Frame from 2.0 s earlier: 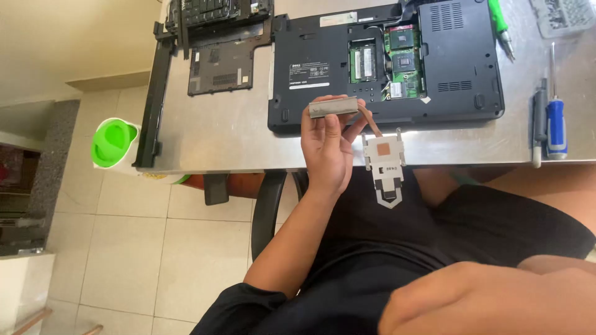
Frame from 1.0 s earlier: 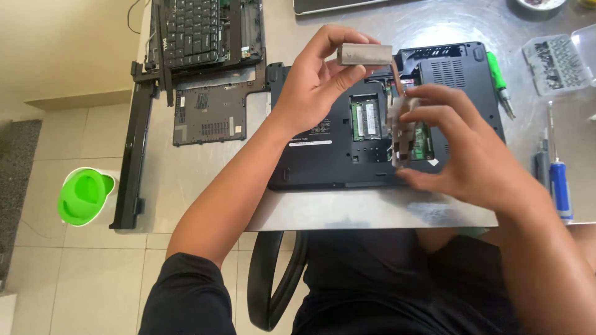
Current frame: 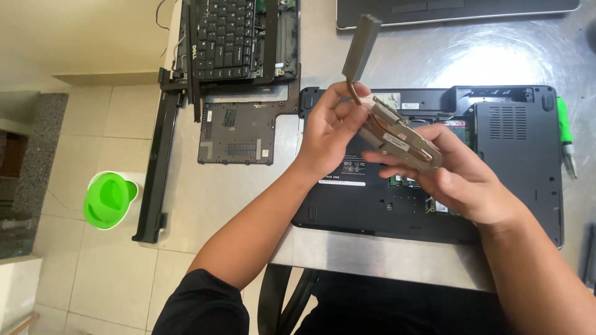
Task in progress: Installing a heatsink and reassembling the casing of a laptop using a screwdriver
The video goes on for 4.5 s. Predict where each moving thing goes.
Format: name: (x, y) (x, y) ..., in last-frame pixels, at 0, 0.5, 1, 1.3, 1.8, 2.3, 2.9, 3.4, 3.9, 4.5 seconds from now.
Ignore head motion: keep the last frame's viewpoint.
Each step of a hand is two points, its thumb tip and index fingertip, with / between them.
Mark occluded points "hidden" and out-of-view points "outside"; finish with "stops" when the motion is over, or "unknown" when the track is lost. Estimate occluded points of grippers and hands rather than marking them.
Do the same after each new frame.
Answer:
metal heatsink with copper heat pipe: (382, 121) (389, 141) (407, 155) (461, 135) (465, 139) (452, 138) stops
left hand: (363, 110)/(366, 95) (393, 138)/(401, 121) (399, 150)/(411, 126) (392, 136)/(395, 108) (400, 159)/(400, 142) (401, 166)/(405, 149) (401, 165)/(404, 153) stops
right hand: (437, 174)/(403, 146) (437, 139)/(477, 92) (478, 112)/(487, 98) (557, 99)/(566, 74) (536, 100)/(539, 84) (519, 102)/(525, 87) (517, 100)/(524, 84) (523, 98)/(523, 84) stops

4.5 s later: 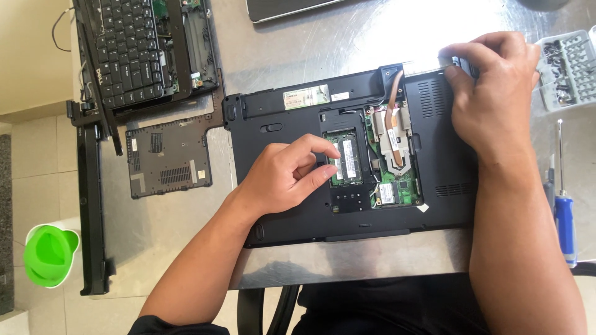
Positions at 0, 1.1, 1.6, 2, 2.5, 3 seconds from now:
right hand: (450, 68)/(442, 52) (389, 138)/(394, 102) (379, 140)/(379, 107) (377, 134)/(379, 111) (379, 130)/(380, 112) (411, 110)/(409, 98)

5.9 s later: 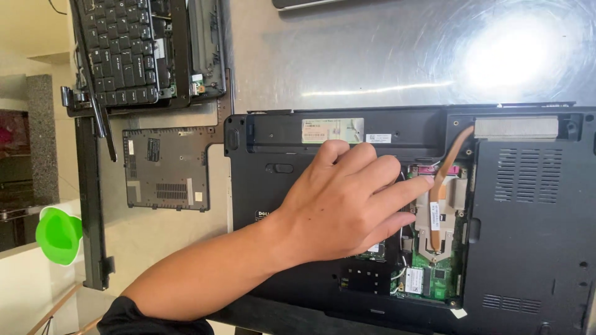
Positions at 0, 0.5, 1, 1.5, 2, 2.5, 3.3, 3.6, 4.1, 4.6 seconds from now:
metal heatsink with copper heat pipe: (438, 188) (448, 197) (439, 195) (442, 187) (443, 188) (445, 190) (438, 198) stops
blue and gray handled screwdriver: hidden hidden hidden outside outside (594, 162) (595, 132) outside (546, 190) (595, 152)
left hand: (406, 214)/(417, 181) (423, 254)/(444, 214) (409, 260)/(431, 217) (407, 256)/(430, 208) (409, 255)/(434, 208) (407, 260)/(434, 215) (440, 254)/(468, 220) outside (553, 224)/(593, 151) (510, 182)/(532, 119)

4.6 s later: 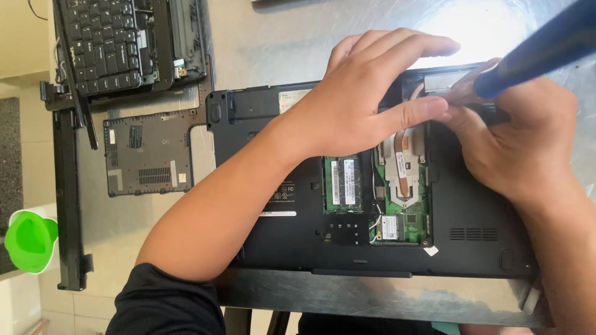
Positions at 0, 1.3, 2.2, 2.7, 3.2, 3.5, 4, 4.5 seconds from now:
metal heatsink with copper heat pipe: (401, 144) (401, 142) (401, 143) (399, 143) (398, 171) stops
blue and gray handled screwdriver: (503, 76) (481, 149) (471, 153) (456, 151) (491, 108) (479, 93) (480, 129) (488, 178)
left hand: (443, 102)/(454, 55) (404, 103)/(431, 75) (394, 131)/(427, 95) (399, 129)/(437, 88) (467, 131)/(483, 88) (466, 139)/(474, 94) (445, 113)/(489, 86) (435, 154)/(479, 121)
right hand: (435, 99)/(454, 100) (435, 153)/(429, 145) (420, 158)/(417, 150) (401, 162)/(404, 157) (402, 162)/(422, 138) (398, 147)/(420, 123) (404, 156)/(423, 152) (440, 197)/(433, 160)

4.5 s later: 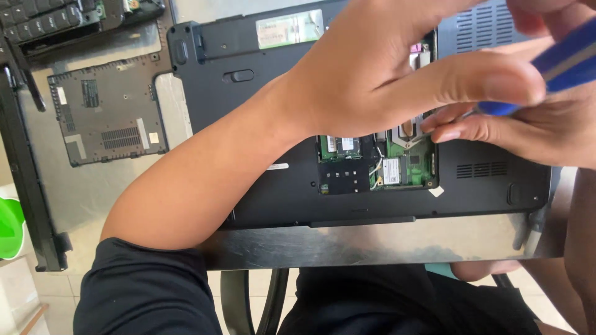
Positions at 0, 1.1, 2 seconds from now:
blue and gray handled screwdriver: (512, 102) (498, 114) (522, 114)
left hand: (464, 65)/(516, 20) (484, 78)/(518, 19) (538, 97)/outside
right hand: (447, 138)/(439, 95) (438, 143)/(457, 7) (522, 153)/(551, 11)

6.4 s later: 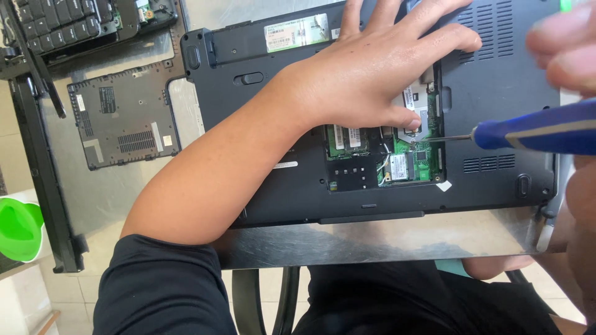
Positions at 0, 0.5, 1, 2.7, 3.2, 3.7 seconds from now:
metal heatsink with copper heat pipe: (415, 99) (415, 98) (414, 97) (408, 83) stops
blue and gray handled screwdriver: (503, 134) (510, 138) (510, 147) (528, 155) hidden hidden
left hand: (404, 127)/(469, 52) (403, 120)/(469, 52) (411, 131)/(470, 53) (422, 54)/outside (415, 51)/outside (418, 55)/outside
right hand: (548, 77)/(557, 91) (577, 117)/(558, 47) (577, 198)/(588, 96) (592, 195)/outside unknown

